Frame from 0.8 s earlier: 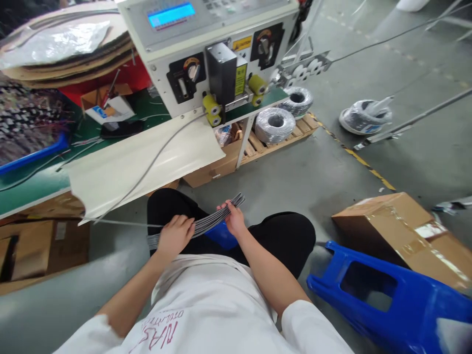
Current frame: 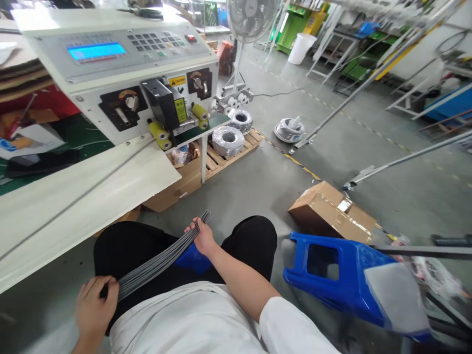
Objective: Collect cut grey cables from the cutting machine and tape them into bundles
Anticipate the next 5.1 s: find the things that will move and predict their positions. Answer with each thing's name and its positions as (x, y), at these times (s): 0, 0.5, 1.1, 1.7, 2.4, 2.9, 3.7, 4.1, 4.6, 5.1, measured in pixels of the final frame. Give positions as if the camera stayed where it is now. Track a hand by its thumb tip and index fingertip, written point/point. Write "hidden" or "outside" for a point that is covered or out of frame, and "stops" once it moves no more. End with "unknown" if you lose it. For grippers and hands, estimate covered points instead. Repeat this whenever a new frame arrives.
bundle of grey cables: (159, 264) (169, 256) (166, 256) (173, 250) (166, 253) (169, 253) (168, 257) (165, 259) (164, 257) (171, 251)
single grey cable: (74, 202) (74, 202) (103, 222) (105, 279) (60, 293) hidden hidden hidden hidden hidden
single grey cable: hidden hidden hidden (61, 211) (61, 211) (61, 211) (65, 211) (74, 217) (135, 241) (79, 287)
left hand: (114, 280)/(116, 281) (129, 229)/(130, 216) (122, 219)/(118, 211) (164, 257)/(166, 254) (124, 271)/(127, 263) (118, 281)/(124, 274) (135, 205)/(101, 178) (126, 217)/(96, 192) (132, 250)/(136, 243) (164, 257)/(167, 255)

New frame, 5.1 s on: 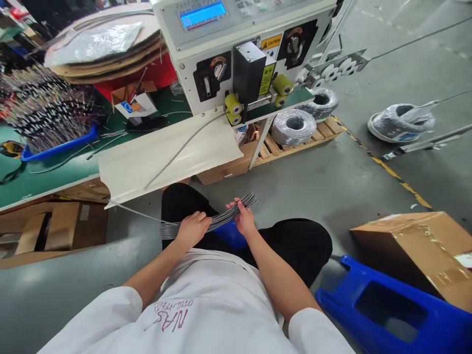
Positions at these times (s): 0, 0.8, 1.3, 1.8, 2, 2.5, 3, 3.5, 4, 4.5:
bundle of grey cables: (216, 220) (204, 225) (212, 222) (210, 224) (208, 224) (216, 218) (216, 220) (212, 220) stops
single grey cable: (183, 148) (183, 148) (183, 148) (161, 165) (165, 177) (179, 218) (161, 215) hidden hidden hidden
left hand: (209, 222)/(211, 222) (172, 224)/(171, 224) (185, 214)/(191, 208) (199, 174)/(184, 147) (187, 181)/(183, 169) (206, 217)/(208, 214) (207, 220)/(209, 217) (180, 224)/(185, 220) (183, 225)/(186, 222) (189, 207)/(194, 199)

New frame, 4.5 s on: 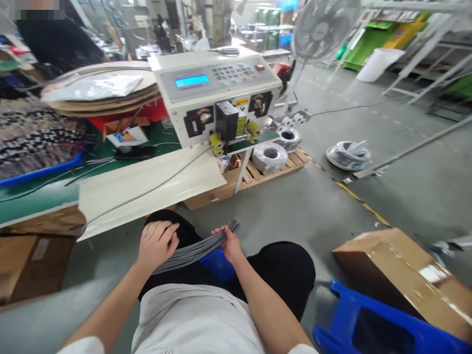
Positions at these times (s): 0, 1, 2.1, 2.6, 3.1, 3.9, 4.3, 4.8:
single grey cable: (146, 193) (165, 253) (123, 262) hidden hidden hidden hidden hidden
single grey cable: hidden hidden (140, 190) (140, 190) (140, 190) (169, 230) (146, 247) (141, 243)
left hand: (173, 234)/(178, 226) (193, 249)/(193, 249) (158, 260)/(159, 251) (159, 259)/(164, 251) (172, 220)/(174, 205) (181, 230)/(182, 227) (199, 245)/(200, 245) (190, 247)/(191, 242)

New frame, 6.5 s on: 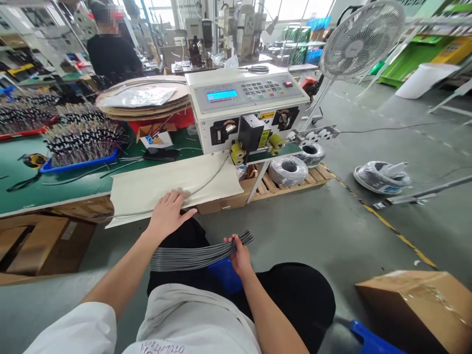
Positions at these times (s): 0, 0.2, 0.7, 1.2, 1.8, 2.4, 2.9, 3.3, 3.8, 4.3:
single grey cable: (176, 202) (183, 222) (147, 247) (145, 242) hidden hidden hidden hidden hidden hidden
single grey cable: hidden hidden (172, 182) (172, 182) (172, 182) (172, 182) (174, 198) (177, 223) (145, 248) hidden
left hand: (192, 209)/(188, 194) (186, 225)/(188, 219) (197, 251)/(199, 248) (192, 251)/(195, 246) (171, 255)/(171, 250) (184, 241)/(190, 234) (194, 204)/(188, 188) (179, 227)/(182, 222) (194, 259)/(196, 258) (176, 254)/(179, 246)

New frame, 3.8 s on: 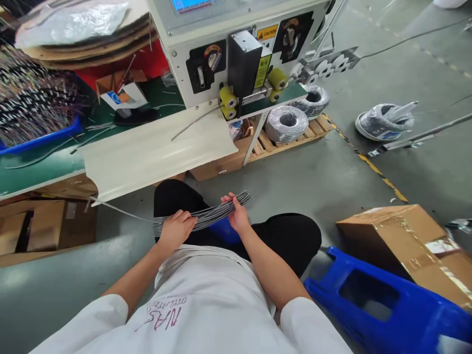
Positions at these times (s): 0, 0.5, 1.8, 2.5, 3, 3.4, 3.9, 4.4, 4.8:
bundle of grey cables: (208, 215) (202, 220) (194, 222) (206, 216) (205, 216) (201, 219) (199, 222) (205, 219) (201, 220)
single grey cable: (195, 120) (195, 120) (164, 156) (181, 213) (144, 220) (121, 218) hidden hidden hidden
single grey cable: hidden hidden hidden hidden (164, 157) (164, 157) (164, 157) (164, 157) (138, 154)
left hand: (195, 223)/(196, 221) (176, 220)/(178, 212) (186, 176)/(172, 149) (191, 212)/(191, 210) (191, 221)/(191, 220) (170, 219)/(171, 212) (171, 220)/(173, 217) (179, 219)/(183, 215) (179, 165)/(172, 146)

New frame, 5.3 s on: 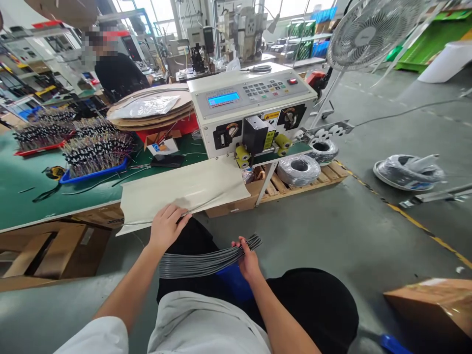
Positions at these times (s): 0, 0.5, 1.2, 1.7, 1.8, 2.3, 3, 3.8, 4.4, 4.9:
bundle of grey cables: (209, 262) (218, 260) (209, 264) (202, 265) (200, 268) (208, 267) (207, 269) (224, 260) (210, 265) (213, 264)
single grey cable: (177, 214) (163, 252) (144, 250) hidden hidden hidden hidden hidden hidden hidden
single grey cable: hidden hidden (181, 202) (181, 202) (181, 202) (181, 202) (183, 218) (153, 249) (143, 257) hidden
left hand: (188, 217)/(187, 212) (207, 262)/(207, 260) (179, 256)/(179, 250) (166, 256)/(166, 258) (165, 260)/(165, 262) (174, 258)/(177, 255) (191, 217)/(191, 212) (208, 265)/(202, 265) (194, 272)/(198, 266) (186, 262)/(192, 261)

